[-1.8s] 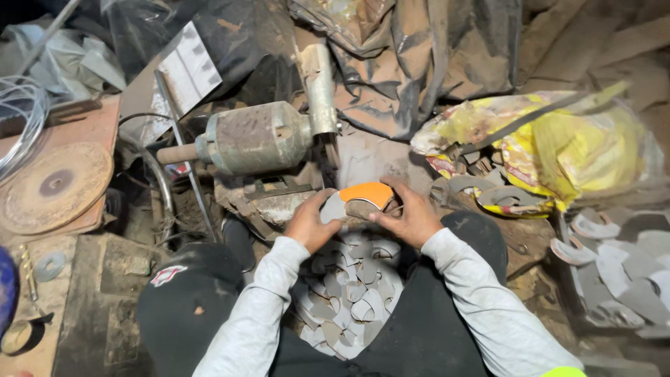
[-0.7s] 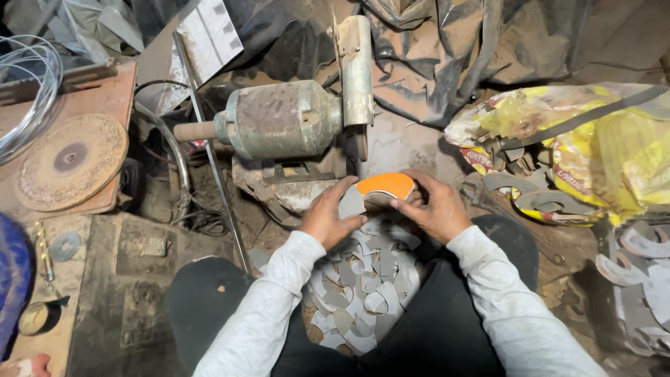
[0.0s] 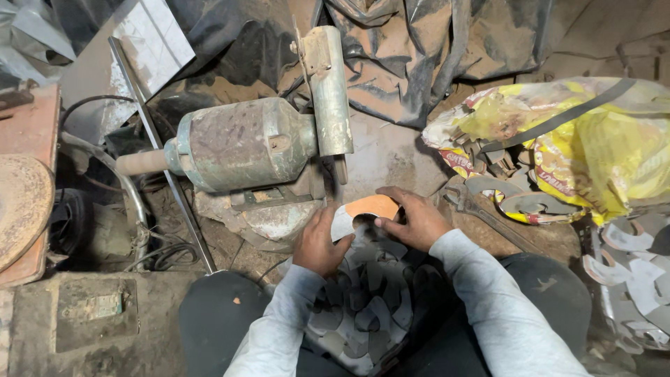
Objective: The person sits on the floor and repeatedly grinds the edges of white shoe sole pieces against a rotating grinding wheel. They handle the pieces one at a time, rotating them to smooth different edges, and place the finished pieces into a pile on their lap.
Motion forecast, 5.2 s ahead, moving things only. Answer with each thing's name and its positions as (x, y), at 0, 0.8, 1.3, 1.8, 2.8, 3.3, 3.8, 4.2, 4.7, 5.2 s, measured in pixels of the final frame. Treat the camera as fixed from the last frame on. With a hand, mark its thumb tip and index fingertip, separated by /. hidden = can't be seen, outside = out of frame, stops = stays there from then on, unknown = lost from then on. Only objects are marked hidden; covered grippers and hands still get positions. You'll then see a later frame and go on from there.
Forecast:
flat orange curved piece: (373, 205) (397, 194) (389, 181) (386, 178) (384, 180) (394, 199) (401, 215) (407, 229) (415, 248) (404, 223)
white crescent sole piece: (343, 221) (370, 185) (360, 180) (354, 182) (354, 186) (371, 201) hidden hidden hidden hidden
white crescent sole piece: hidden hidden hidden hidden hidden hidden hidden hidden (367, 264) (386, 248)
left hand: (353, 235)/(338, 203) (369, 220)/(360, 196) (361, 210)/(361, 189) (358, 204)/(359, 189) (358, 210)/(361, 196) (362, 238)/(371, 230) (361, 309)/(358, 288) (368, 301)/(364, 291) (349, 250)/(348, 254) (352, 251)/(360, 235)
right hand: (377, 221)/(380, 186) (373, 197)/(371, 191) (364, 186)/(361, 175) (359, 183)/(357, 171) (359, 186)/(358, 177) (370, 214)/(367, 204) (581, 242)/(596, 230) (571, 330)/(579, 313) (419, 263)/(390, 223) (386, 243)/(387, 226)

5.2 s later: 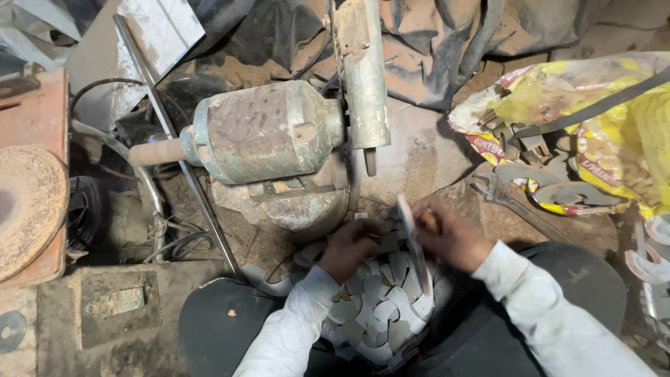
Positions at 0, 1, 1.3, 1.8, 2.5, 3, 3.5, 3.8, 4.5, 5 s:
flat orange curved piece: (437, 217) (415, 170) (414, 167) (416, 177) (411, 164) (417, 183) (408, 166) (407, 183) (435, 186) (414, 171)
white crescent sole piece: (412, 241) (381, 174) (380, 173) (388, 177) (379, 174) (392, 177) (380, 176) (380, 184) (402, 189) (382, 178)
left hand: (378, 243)/(385, 226) (386, 200)/(385, 182) (385, 197)/(386, 186) (389, 212)/(382, 195) (387, 192)/(386, 192) (387, 220)/(375, 199) (387, 199)/(386, 191) (387, 219)/(385, 207) (396, 235)/(381, 210) (391, 202)/(387, 194)
right hand: (413, 236)/(414, 218) (389, 176)/(385, 152) (387, 171)/(386, 149) (396, 190)/(395, 168) (386, 169)/(386, 152) (399, 199)/(399, 183) (385, 172)/(383, 158) (385, 192)/(384, 180) (409, 198)/(403, 181) (390, 177)/(384, 162)

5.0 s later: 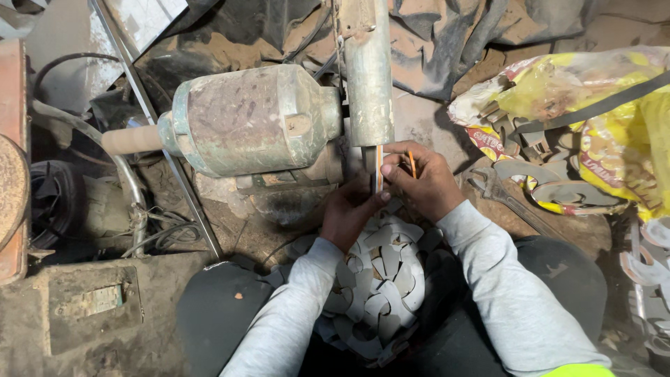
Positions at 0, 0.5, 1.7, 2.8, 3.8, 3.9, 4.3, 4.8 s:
white crescent sole piece: (378, 171) (378, 178) (378, 177) (381, 172) (383, 172) (383, 173) (401, 188) (385, 180)
left hand: (386, 196)/(382, 188) (385, 213)/(382, 200) (384, 204)/(382, 182) (383, 202)/(386, 179) (386, 203)/(387, 177) (386, 203)/(387, 179) (390, 228)/(370, 193) (389, 212)/(389, 189)
right hand: (386, 170)/(381, 154) (388, 185)/(383, 167) (384, 172)/(385, 158) (385, 169)/(386, 156) (388, 170)/(389, 157) (388, 168)/(390, 155) (400, 202)/(398, 185) (386, 175)/(386, 164)

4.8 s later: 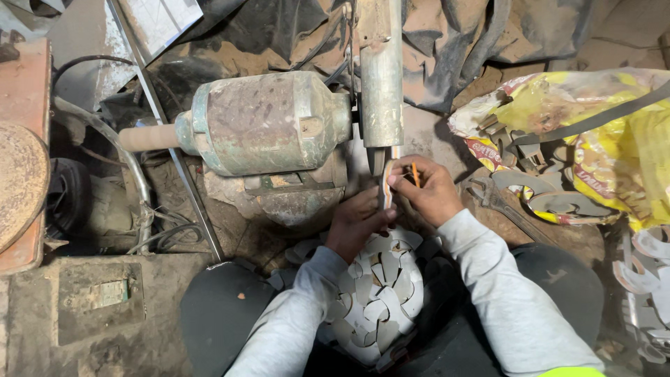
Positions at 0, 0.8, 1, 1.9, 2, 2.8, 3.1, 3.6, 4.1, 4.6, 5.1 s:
flat orange curved piece: (415, 174) (415, 208) (433, 193) (412, 179) (410, 181) (440, 185) (445, 190) (460, 166) (411, 168) (410, 172) (441, 198)
white crescent sole piece: (388, 184) (387, 209) (389, 208) (381, 190) (381, 192) (391, 200) (391, 206) (397, 186) (385, 176) (384, 177) (413, 206)
left hand: (392, 215)/(392, 193) (383, 249)/(370, 222) (384, 244)/(365, 215) (386, 231)/(386, 207) (386, 231)/(388, 214) (373, 235)/(361, 203) (372, 231)/(362, 207) (393, 232)/(385, 202) (389, 203)/(389, 180) (385, 207)/(389, 190) (396, 245)/(411, 235)
right hand: (390, 179)/(389, 169) (388, 222)/(384, 212) (413, 204)/(403, 192) (390, 181)/(385, 172) (389, 184)/(383, 175) (420, 196)/(417, 193) (424, 203)/(422, 201) (433, 169)/(423, 175) (390, 174)/(391, 163) (390, 178)/(391, 167) (420, 211)/(413, 202)

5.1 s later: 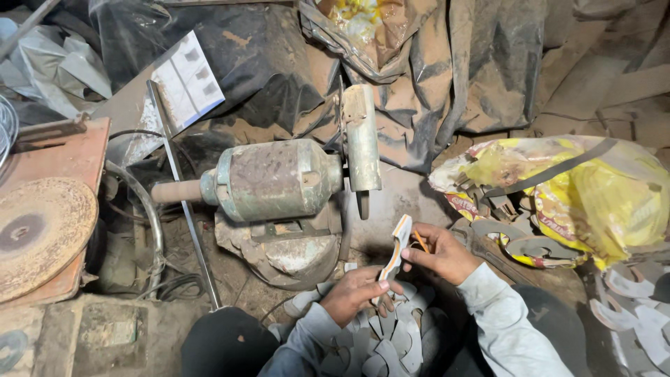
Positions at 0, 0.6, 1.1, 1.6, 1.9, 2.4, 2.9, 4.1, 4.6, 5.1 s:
flat orange curved piece: (421, 242) (423, 250) (426, 253) (643, 347) (609, 334) (556, 314) (429, 265) (405, 220) (404, 215) (406, 220)
white crescent sole piece: (397, 249) (396, 255) (392, 262) (609, 299) hidden hidden hidden hidden hidden hidden
white crescent sole piece: hidden hidden hidden hidden hidden hidden (404, 259) (372, 224) stops
left hand: (384, 283)/(397, 276) (393, 298)/(380, 257) (382, 283)/(394, 277) (386, 300)/(377, 291) (407, 376)/(413, 364) (391, 349)/(389, 337) (386, 275)/(376, 246) (378, 252)/(379, 234) (376, 246)/(378, 233) (380, 253)/(379, 236)
right hand: (404, 254)/(397, 246) (404, 261)/(404, 259) (410, 258)/(414, 237) (608, 357)/(623, 326) outside (549, 320)/(537, 298) (409, 275)/(412, 265) (379, 224)/(378, 217) (378, 220)/(377, 215) (382, 225)/(381, 218)

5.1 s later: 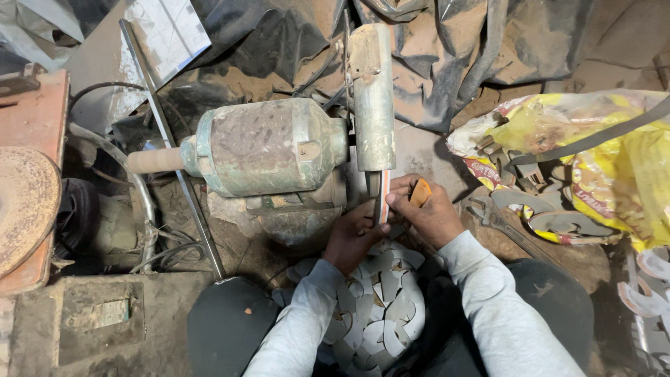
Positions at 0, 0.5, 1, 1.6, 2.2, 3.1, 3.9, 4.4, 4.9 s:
flat orange curved piece: (420, 193) (418, 186) (425, 204) (417, 187) (425, 216) (432, 205) (417, 189) (428, 212) (416, 190)
white crescent sole piece: (383, 198) (382, 194) (390, 204) (382, 196) (391, 219) (392, 203) (382, 195) (394, 212) (382, 197)
left hand: (388, 229)/(388, 209) (387, 220)/(391, 209) (387, 244)/(376, 215) (386, 221)/(389, 211) (381, 261)/(371, 229) (392, 248)/(381, 220) (384, 220)/(387, 208) (385, 255)/(374, 223) (383, 225)/(384, 215)
right hand: (392, 198)/(391, 189) (388, 190)/(388, 184) (400, 220)/(404, 212) (387, 190)/(389, 185) (403, 233)/(405, 233) (405, 212)/(399, 199) (390, 191)/(388, 181) (405, 226)/(409, 222) (387, 192)/(389, 186)

